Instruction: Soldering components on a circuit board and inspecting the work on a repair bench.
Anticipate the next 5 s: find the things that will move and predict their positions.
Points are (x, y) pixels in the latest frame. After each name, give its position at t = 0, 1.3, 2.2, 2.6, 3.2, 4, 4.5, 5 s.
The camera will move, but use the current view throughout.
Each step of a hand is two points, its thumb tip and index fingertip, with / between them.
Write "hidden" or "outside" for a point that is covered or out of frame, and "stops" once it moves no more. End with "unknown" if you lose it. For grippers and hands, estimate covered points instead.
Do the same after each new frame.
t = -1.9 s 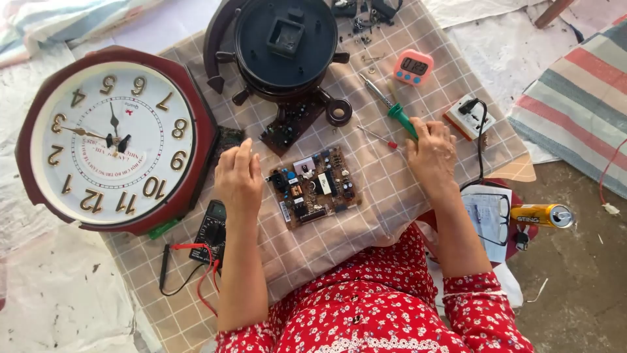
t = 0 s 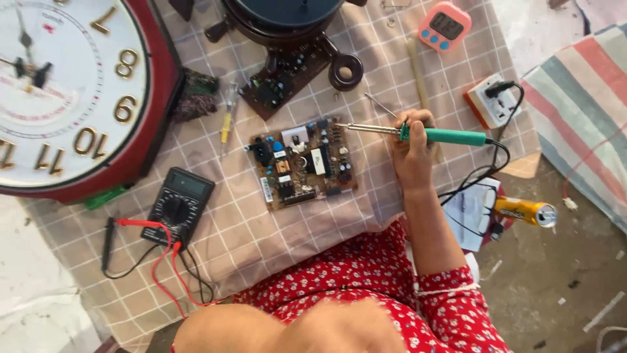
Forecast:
green-handled soldering iron: (415, 133) (419, 131) (425, 124) (420, 127) (412, 122) (404, 116) stops
right hand: (417, 123)/(410, 128) (423, 133)/(418, 121) (447, 122)/(423, 117) (439, 122)/(419, 119) (426, 120)/(408, 116) (413, 112)/(399, 109) stops

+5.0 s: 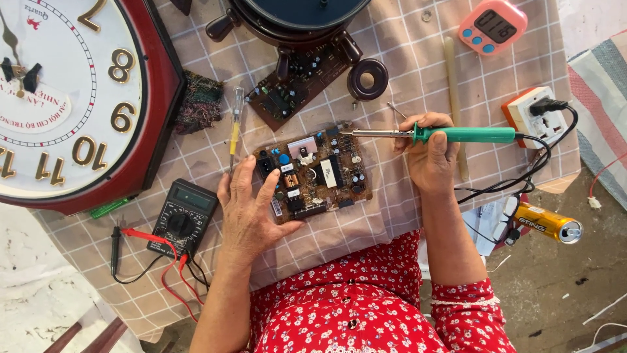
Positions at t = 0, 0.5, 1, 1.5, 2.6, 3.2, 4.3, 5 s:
green-handled soldering iron: (429, 134) (429, 134) (429, 136) (429, 136) (443, 137) stops
right hand: (443, 134)/(425, 125) (439, 133)/(423, 125) (437, 135)/(423, 127) (437, 135)/(422, 127) (455, 133)/(437, 128) stops

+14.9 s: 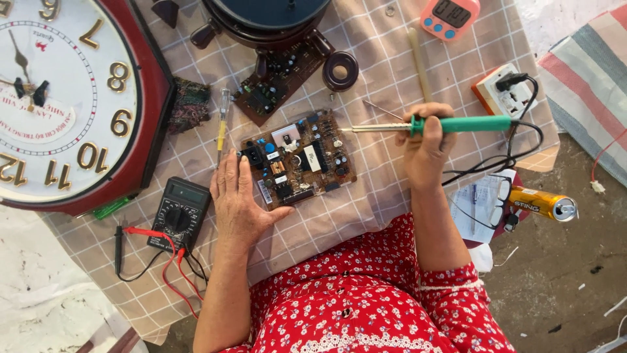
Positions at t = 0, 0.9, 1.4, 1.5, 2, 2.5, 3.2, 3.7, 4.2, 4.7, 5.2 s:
green-handled soldering iron: (426, 126) (417, 134) (417, 133) (416, 133) (417, 135) (416, 135) (424, 135) stops
right hand: (435, 117)/(424, 117) (427, 125)/(418, 125) (428, 125)/(417, 123) (428, 125)/(417, 124) (426, 127)/(416, 126) (425, 128)/(416, 127) (435, 125)/(425, 128) (427, 126)/(418, 130) stops

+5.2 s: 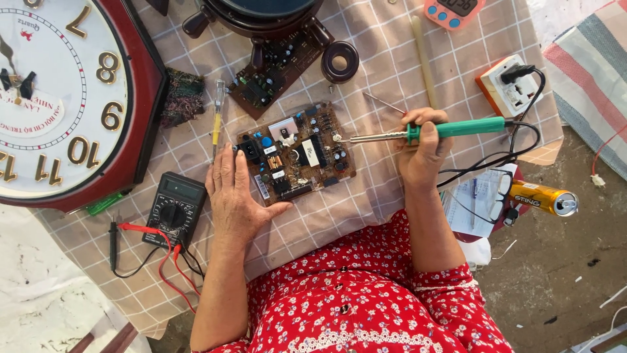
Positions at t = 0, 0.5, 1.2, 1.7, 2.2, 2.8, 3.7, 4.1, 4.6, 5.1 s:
green-handled soldering iron: (422, 132) (427, 132) (424, 134) (424, 133) (424, 134) (424, 133) (429, 145) (427, 149) stops
right hand: (432, 120)/(421, 124) (438, 119)/(428, 125) (436, 122)/(424, 123) (437, 122)/(425, 125) (437, 122)/(426, 126) (437, 122)/(425, 126) (442, 136)/(430, 134) (435, 142)/(425, 139) stops

